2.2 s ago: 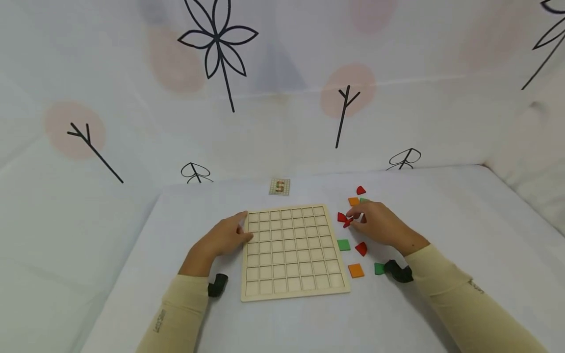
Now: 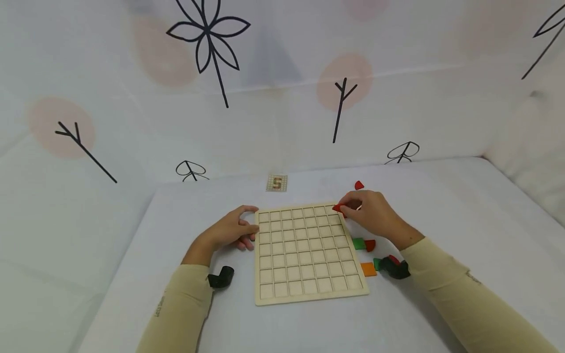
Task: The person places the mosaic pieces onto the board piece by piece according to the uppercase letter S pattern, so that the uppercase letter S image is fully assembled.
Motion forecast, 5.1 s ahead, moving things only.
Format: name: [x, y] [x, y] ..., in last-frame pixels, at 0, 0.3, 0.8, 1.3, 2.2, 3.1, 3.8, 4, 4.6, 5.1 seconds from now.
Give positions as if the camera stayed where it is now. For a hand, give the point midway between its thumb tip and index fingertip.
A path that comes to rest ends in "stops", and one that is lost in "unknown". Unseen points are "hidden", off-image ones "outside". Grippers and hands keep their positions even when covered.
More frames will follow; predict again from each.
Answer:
red quarter-circle tile: [337, 208] [324, 199] [313, 200] [314, 213] [315, 219] [311, 220] stops
right hand: [348, 209] [336, 197] [324, 198] [323, 211] [325, 217] [321, 217] [321, 220] stops

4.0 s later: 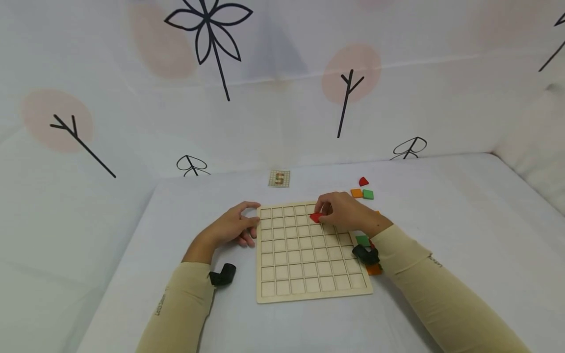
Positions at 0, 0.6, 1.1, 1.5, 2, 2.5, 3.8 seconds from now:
right hand: [326, 218] [324, 219] [324, 220] [323, 220] [323, 220] [322, 220] [332, 207]

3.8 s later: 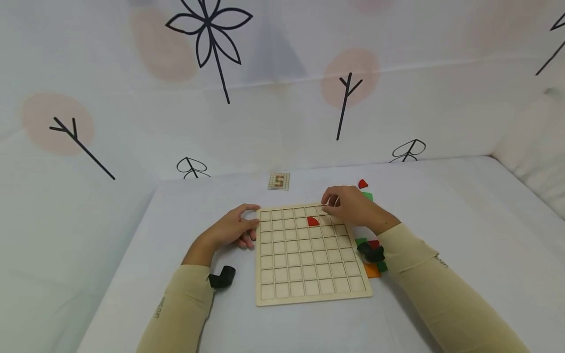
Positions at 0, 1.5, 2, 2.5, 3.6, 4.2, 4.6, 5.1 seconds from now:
orange square tile: hidden [355, 196] [355, 196] [355, 197] [352, 195] [325, 201] [311, 207] [299, 208]
right hand: [332, 209] [364, 197] [364, 199] [364, 199] [360, 197] [333, 204] [317, 211] [304, 214]

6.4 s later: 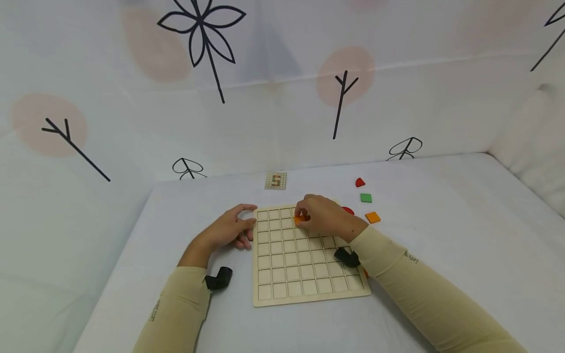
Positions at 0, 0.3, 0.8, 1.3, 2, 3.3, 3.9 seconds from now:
right hand: [304, 224] [306, 222] [305, 223] [304, 223] [337, 186] [368, 184] [366, 187]

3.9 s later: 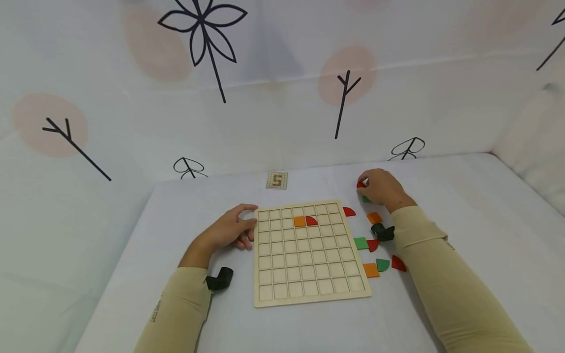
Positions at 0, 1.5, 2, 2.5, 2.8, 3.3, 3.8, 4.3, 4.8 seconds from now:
red quarter-circle tile: [361, 184] [320, 195] [309, 197] [295, 198] [290, 202] [286, 213] [285, 218] stops
right hand: [368, 188] [326, 196] [314, 199] [300, 199] [298, 200] [294, 209] [295, 216] [296, 219] [298, 220]

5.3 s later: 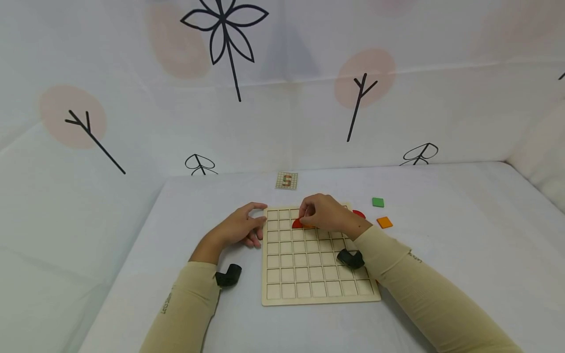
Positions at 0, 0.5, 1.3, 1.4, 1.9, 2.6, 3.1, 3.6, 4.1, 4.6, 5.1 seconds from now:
green square tile: [378, 202] [378, 202] [378, 202] [378, 202] [379, 203] [381, 204] [382, 206] [363, 208] [340, 213] [322, 216] [302, 220]
right hand: [309, 221] [309, 219] [362, 207] [369, 207] [383, 206] [385, 209] [387, 211] [368, 211] [345, 218] [328, 221] [308, 223]

